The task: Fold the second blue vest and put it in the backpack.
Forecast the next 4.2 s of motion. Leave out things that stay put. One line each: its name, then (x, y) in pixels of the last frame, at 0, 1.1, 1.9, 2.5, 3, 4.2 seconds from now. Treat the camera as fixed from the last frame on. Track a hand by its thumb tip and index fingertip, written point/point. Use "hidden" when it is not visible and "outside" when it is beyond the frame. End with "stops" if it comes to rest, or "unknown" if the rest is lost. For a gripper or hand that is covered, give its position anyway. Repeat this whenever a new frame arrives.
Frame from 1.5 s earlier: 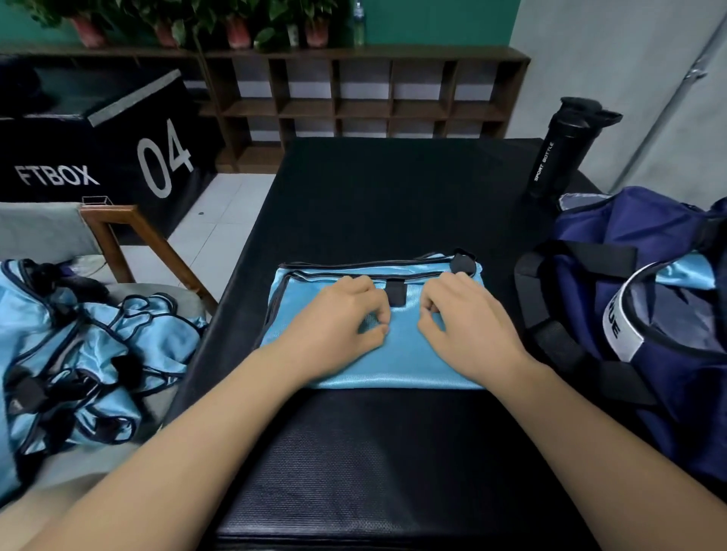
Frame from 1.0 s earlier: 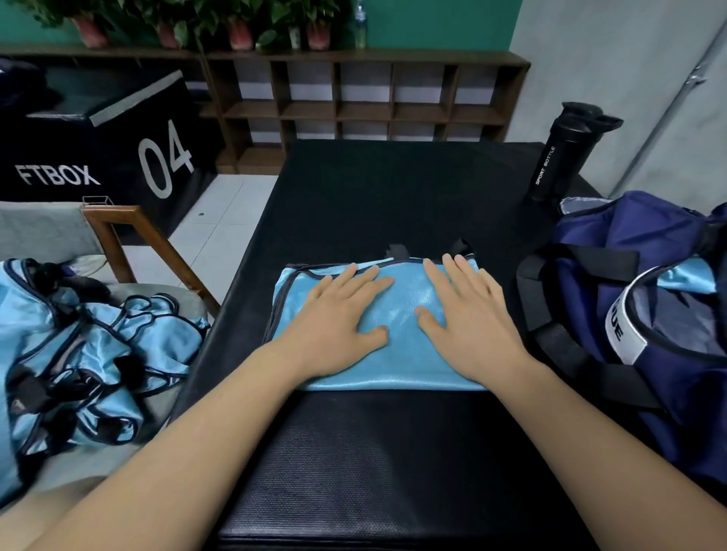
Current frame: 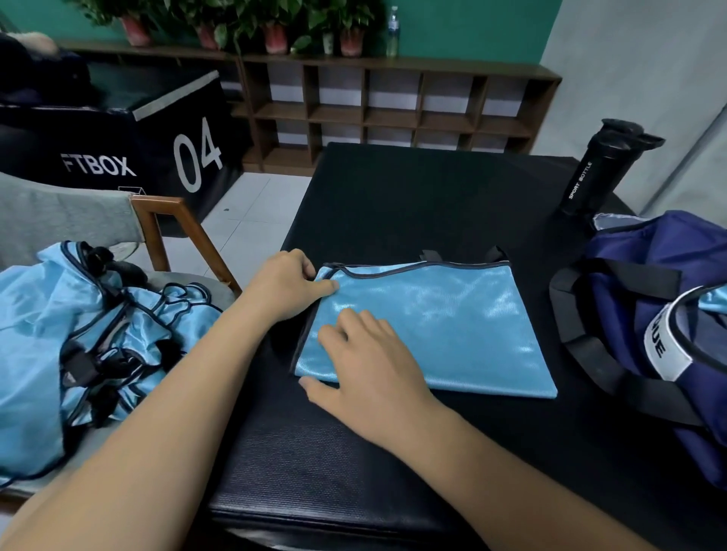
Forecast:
light blue vest with black trim: (420, 327) (427, 326) (453, 332) (448, 329) (452, 333) (451, 369)
left hand: (335, 283)/(310, 280) (390, 254)/(395, 225) (452, 301)/(443, 246) (449, 411)/(446, 381) (423, 364)/(417, 366) (408, 329)/(382, 333)
right hand: (307, 373)/(335, 354) (388, 356)/(397, 303) (497, 373)/(501, 321) (476, 390)/(464, 367) (500, 380)/(494, 337) (504, 351)/(522, 330)

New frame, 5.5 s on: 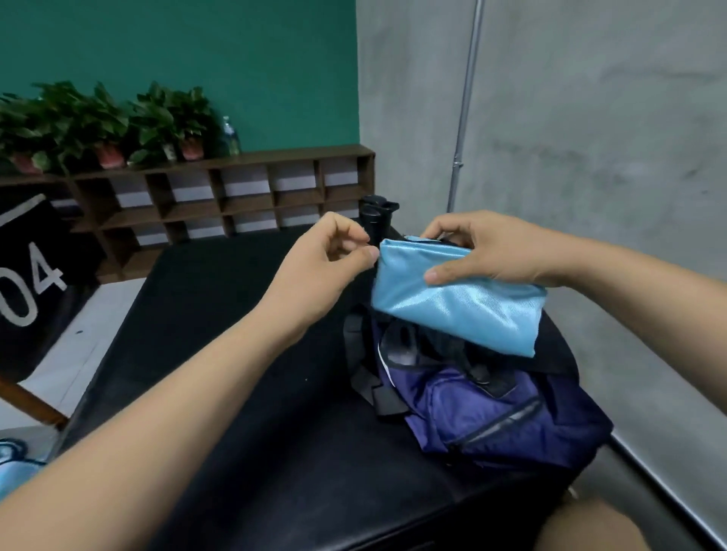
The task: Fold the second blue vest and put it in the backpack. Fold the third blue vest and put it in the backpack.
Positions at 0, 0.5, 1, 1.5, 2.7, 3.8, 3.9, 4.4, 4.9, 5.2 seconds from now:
light blue vest with black trim: (457, 295) (500, 305) (443, 332) (459, 339) (465, 339) (433, 330) stops
navy duffel backpack: (477, 381) (488, 366) (488, 355) (490, 356) (499, 355) outside stops
left hand: (375, 254)/(366, 246) (418, 311)/(395, 299) (382, 291)/(378, 282) (436, 329)/(444, 314) (468, 355)/(471, 316) (41, 467)/(57, 454) outside/(7, 479) outside outside outside
right hand: (425, 278)/(423, 256) (470, 300)/(470, 282) (412, 325)/(410, 318) (459, 294)/(450, 291) (523, 290)/(534, 262) (193, 439)/(190, 420) (182, 451)/(179, 434) (176, 451)/(176, 443) stops

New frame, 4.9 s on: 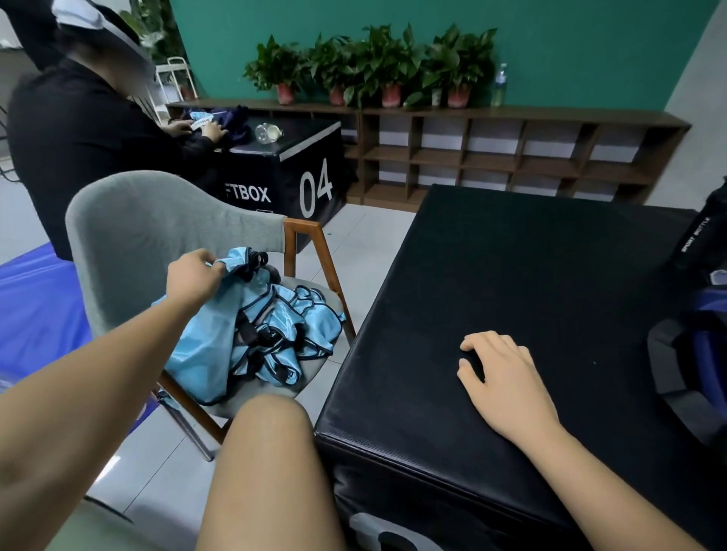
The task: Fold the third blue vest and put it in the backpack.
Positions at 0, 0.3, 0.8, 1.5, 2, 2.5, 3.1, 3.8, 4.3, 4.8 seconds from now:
light blue vest with black trim: (214, 324) (203, 308) (203, 230) (381, 423) outside hidden hidden hidden hidden hidden
left hand: (219, 265)/(217, 271) (192, 210)/(193, 216) (164, 24)/(168, 44) outside outside unknown
right hand: (467, 362)/(465, 356) (466, 361)/(464, 354) (457, 343)/(456, 329) (550, 265)/(552, 266) outside unknown

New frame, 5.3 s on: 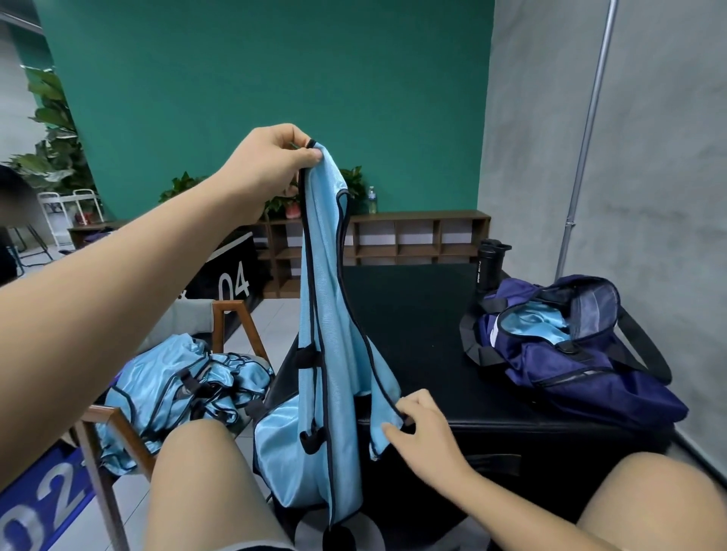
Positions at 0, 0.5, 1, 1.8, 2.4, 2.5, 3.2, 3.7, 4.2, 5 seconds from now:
light blue vest with black trim: (327, 358) (328, 343) (366, 306) (378, 347) (377, 378) (376, 382) (379, 380) (377, 374) (382, 366) (378, 344)
left hand: (320, 153)/(314, 158) (286, 128)/(286, 132) (250, 64)/(243, 71) (282, 185)/(285, 191) (308, 256)/(309, 263) (311, 265)/(312, 271) (324, 285)/(321, 291) (327, 302)/(321, 300) (333, 288)/(318, 280) (327, 362)/(325, 357)
right hand: (387, 428)/(396, 429) (455, 288)/(459, 274) (487, 125)/(494, 107) (461, 173)/(459, 162) (421, 242)/(419, 236) (418, 253)/(415, 247) (416, 282)/(422, 278) (434, 305)/(437, 302) (433, 282)/(443, 273) (394, 357)/(390, 345)

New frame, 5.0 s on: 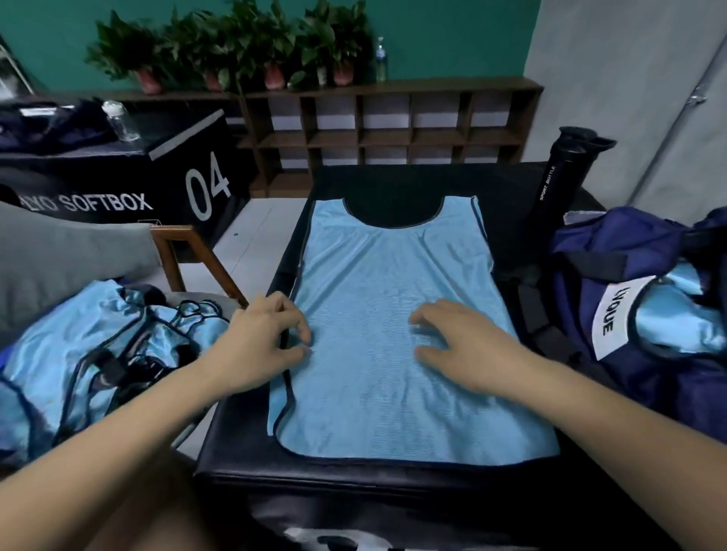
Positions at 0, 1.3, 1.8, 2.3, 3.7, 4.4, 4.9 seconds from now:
left hand: (308, 354)/(306, 345) (277, 427)/(280, 414) (300, 314)/(285, 326) (313, 236)/(304, 250) (288, 365)/(265, 360) (285, 367)/(256, 353) (273, 413)/(247, 409)
right hand: (418, 347)/(412, 323) (307, 418)/(314, 431) (471, 365)/(464, 357) (516, 258)/(511, 259) (498, 374)/(523, 344) (509, 379)/(530, 375) (527, 423)/(529, 412)

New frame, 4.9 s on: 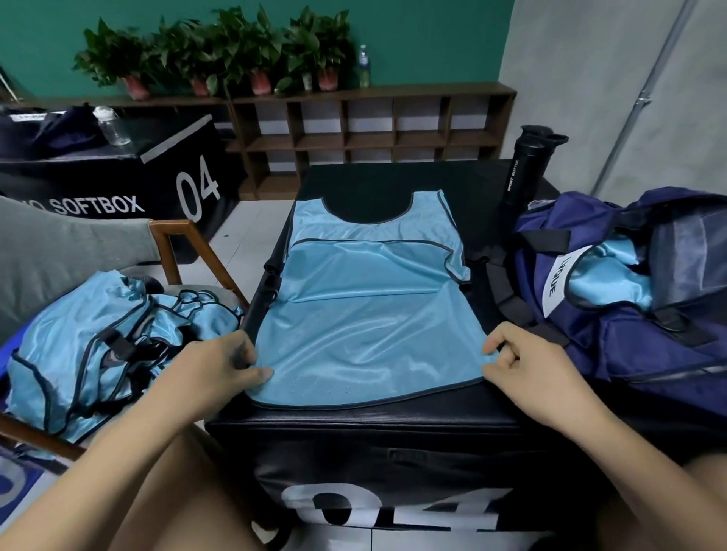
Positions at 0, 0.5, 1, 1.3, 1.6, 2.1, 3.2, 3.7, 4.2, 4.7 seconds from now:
light blue vest with black trim: (370, 298) (367, 299) (375, 298) (376, 299) (380, 302) (390, 305) (375, 303) stops
left hand: (272, 370)/(249, 367) (475, 387)/(466, 366) (478, 367)/(477, 366) (458, 362)/(450, 360) (439, 367)/(438, 354) (383, 311)/(391, 306) (305, 265)/(293, 256) (301, 271)/(303, 230) (313, 278)/(320, 271) (280, 348)/(287, 333)
right hand: (488, 369)/(489, 358) (496, 360)/(492, 350) (487, 369)/(480, 330) (507, 359)/(492, 342) (539, 377)/(518, 370) (494, 298)/(479, 290) (444, 255)/(447, 234) (456, 327)/(440, 293) (455, 358)/(443, 323) (468, 352)/(455, 315)

